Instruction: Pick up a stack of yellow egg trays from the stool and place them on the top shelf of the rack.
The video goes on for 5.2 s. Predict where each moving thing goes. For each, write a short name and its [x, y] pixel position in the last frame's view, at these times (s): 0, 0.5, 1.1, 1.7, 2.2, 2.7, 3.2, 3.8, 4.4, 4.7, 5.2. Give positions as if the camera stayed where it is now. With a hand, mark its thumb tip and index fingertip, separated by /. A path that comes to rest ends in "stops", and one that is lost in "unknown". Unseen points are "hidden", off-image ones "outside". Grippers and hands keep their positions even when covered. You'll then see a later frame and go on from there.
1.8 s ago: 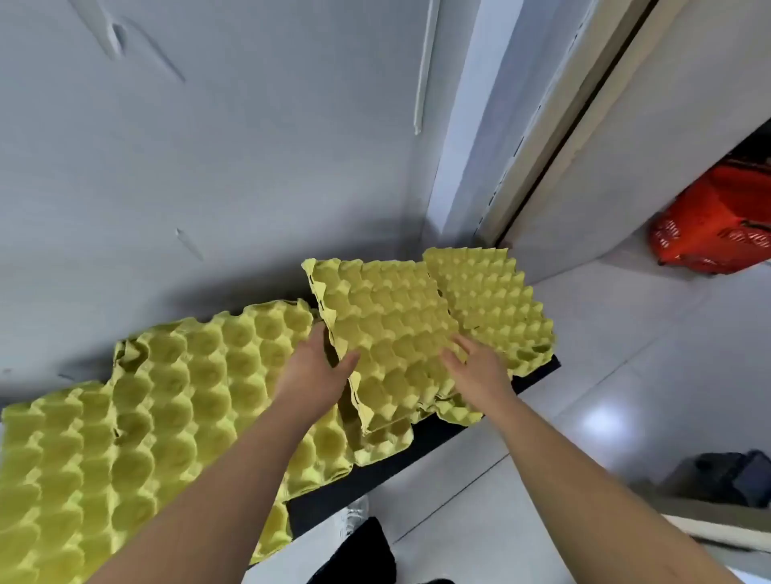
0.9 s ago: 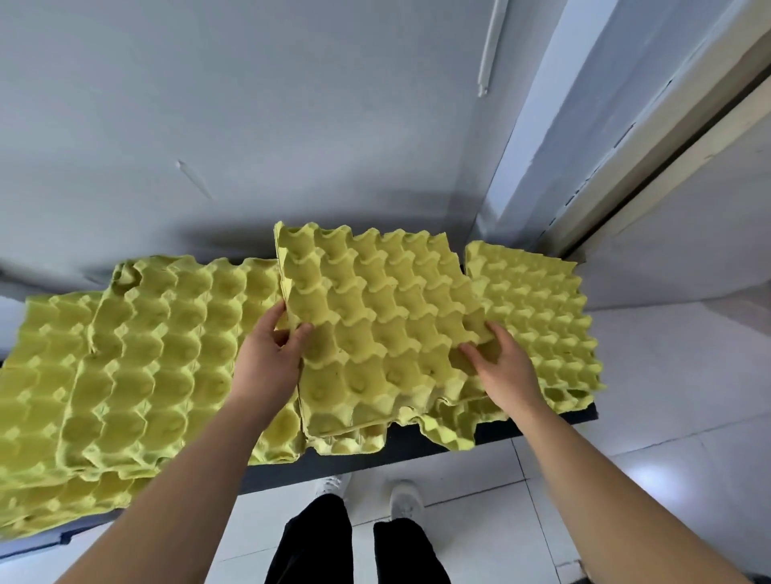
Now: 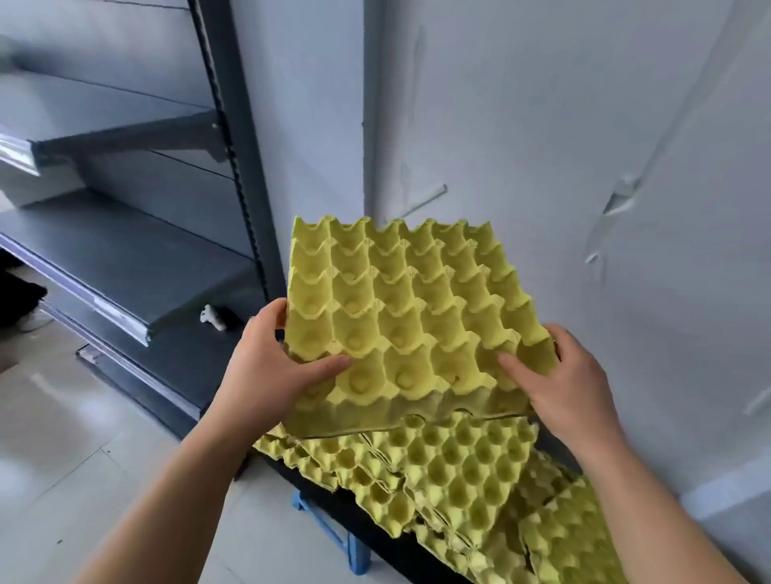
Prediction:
stack of yellow egg trays: [407, 323] [211, 223] [74, 130] [83, 111] [77, 104] [74, 102] [94, 120] [106, 115] [106, 115] hidden hidden
left hand: [359, 362]/[313, 300] outside outside outside outside outside outside outside outside outside [116, 324]/[156, 317]
right hand: [497, 353]/[536, 320] [167, 202]/[212, 181] outside/[36, 74] outside/[4, 59] outside outside outside outside outside outside [96, 362]/[137, 368]

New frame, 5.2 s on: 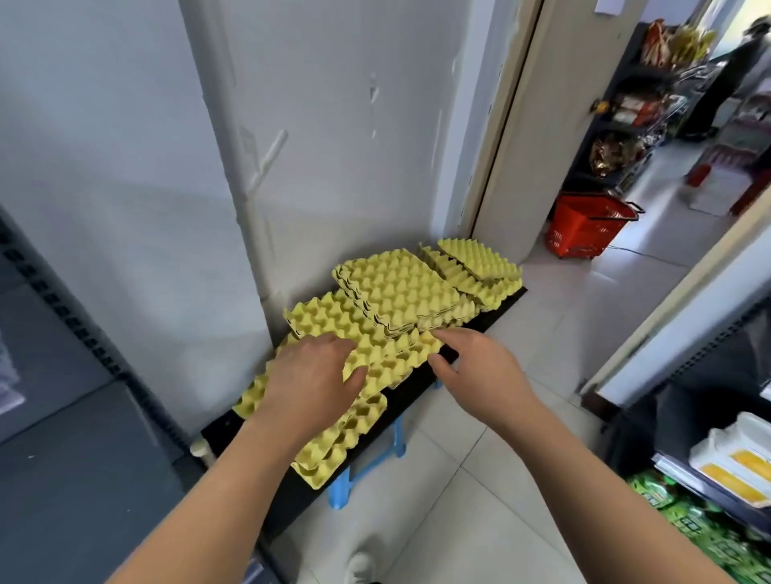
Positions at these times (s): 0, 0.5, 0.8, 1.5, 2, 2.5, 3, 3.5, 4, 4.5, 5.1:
stack of yellow egg trays: [395, 287] [395, 287] [395, 287] [398, 283] [401, 279] [404, 273] [409, 260] [412, 246] [395, 203] [350, 174] hidden
left hand: [369, 360]/[358, 337] [395, 281]/[385, 277] [393, 289]/[378, 286] [390, 311]/[371, 309] [384, 300]/[380, 303] [388, 283]/[370, 283] [388, 281]/[384, 280] [389, 276]/[374, 272] [382, 238]/[365, 228] [336, 242]/[295, 214] unknown
right hand: [431, 348]/[432, 328] [449, 268]/[452, 259] [450, 267]/[450, 260] [439, 287]/[442, 275] [438, 282]/[440, 271] [443, 276]/[440, 269] [448, 260]/[443, 257] [452, 242]/[446, 237] [434, 198]/[427, 185] [400, 156]/[386, 150] outside

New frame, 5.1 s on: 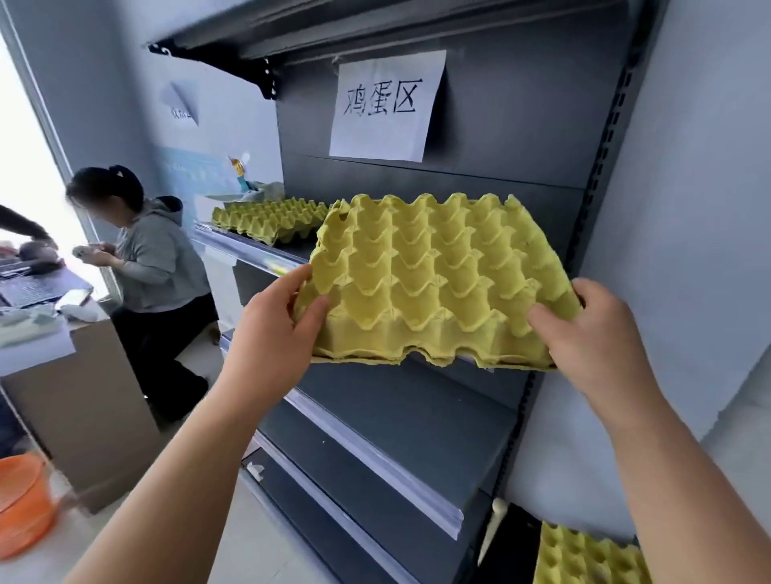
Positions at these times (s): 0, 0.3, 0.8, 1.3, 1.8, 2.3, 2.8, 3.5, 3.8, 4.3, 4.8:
stack of yellow egg trays: [434, 279] [358, 243] [307, 209] [291, 197] [288, 206] [294, 213] [286, 211] stops
left hand: [326, 294]/[322, 261] [265, 247]/[260, 228] [230, 206]/[229, 195] [220, 180]/[229, 179] [225, 187]/[237, 190] [235, 196]/[246, 193] [229, 192]/[238, 188] [240, 267]/[268, 274] [315, 371]/[337, 372] outside outside
right hand: [529, 308]/[540, 314] [409, 252]/[428, 256] [330, 206]/[349, 208] [292, 191]/[313, 198] [283, 197]/[309, 202] [281, 207]/[306, 213] [271, 203]/[293, 205] [263, 288]/[292, 290] [327, 412]/[361, 424] outside outside

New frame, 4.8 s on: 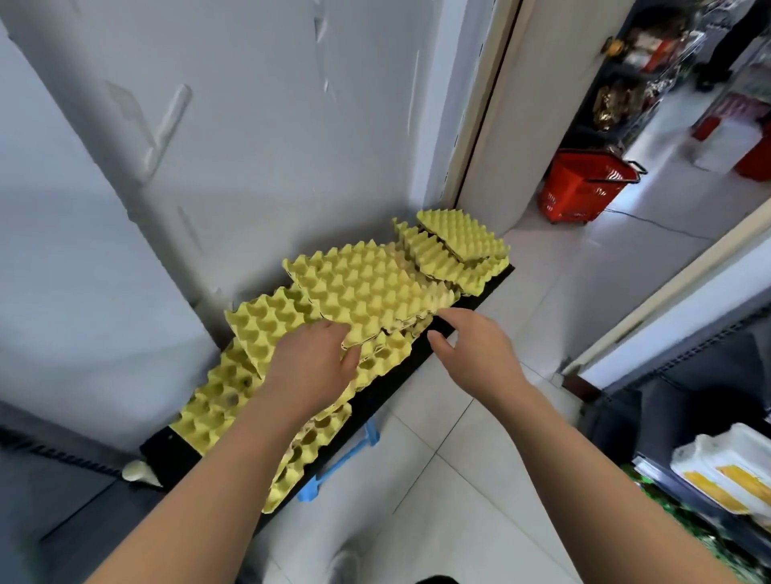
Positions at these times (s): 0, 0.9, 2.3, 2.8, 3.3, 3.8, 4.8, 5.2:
stack of yellow egg trays: [355, 287] [359, 283] [319, 195] [94, 162] hidden hidden hidden hidden
left hand: [359, 338]/[350, 322] [355, 317]/[319, 302] [372, 239]/[279, 232] [261, 316]/outside unknown
right hand: [434, 326]/[442, 313] [409, 291]/[411, 277] [388, 178]/[384, 144] [277, 111]/[252, 30] unknown

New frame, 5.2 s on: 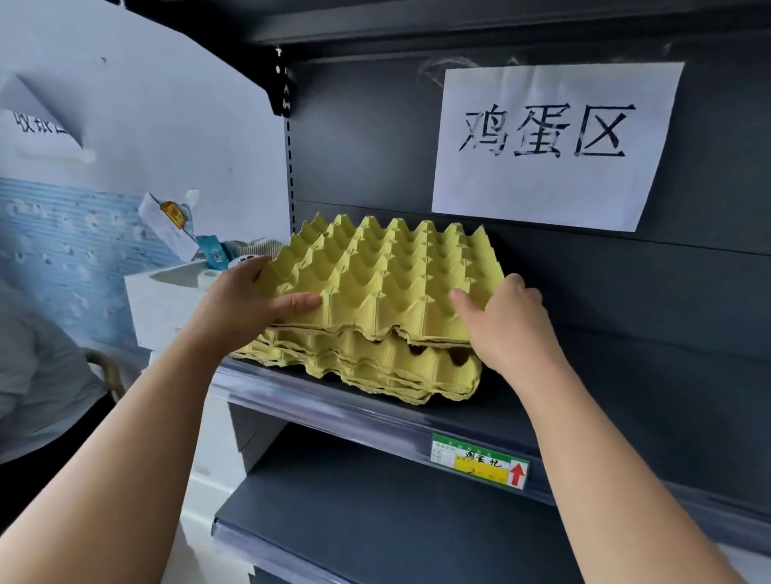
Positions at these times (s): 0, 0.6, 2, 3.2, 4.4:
stack of yellow egg trays: [379, 279] [351, 279] [453, 306] stops
left hand: [328, 297]/[294, 270] [288, 288]/[261, 252] outside outside outside
right hand: [454, 285]/[498, 285] [415, 284]/[462, 290] outside outside outside

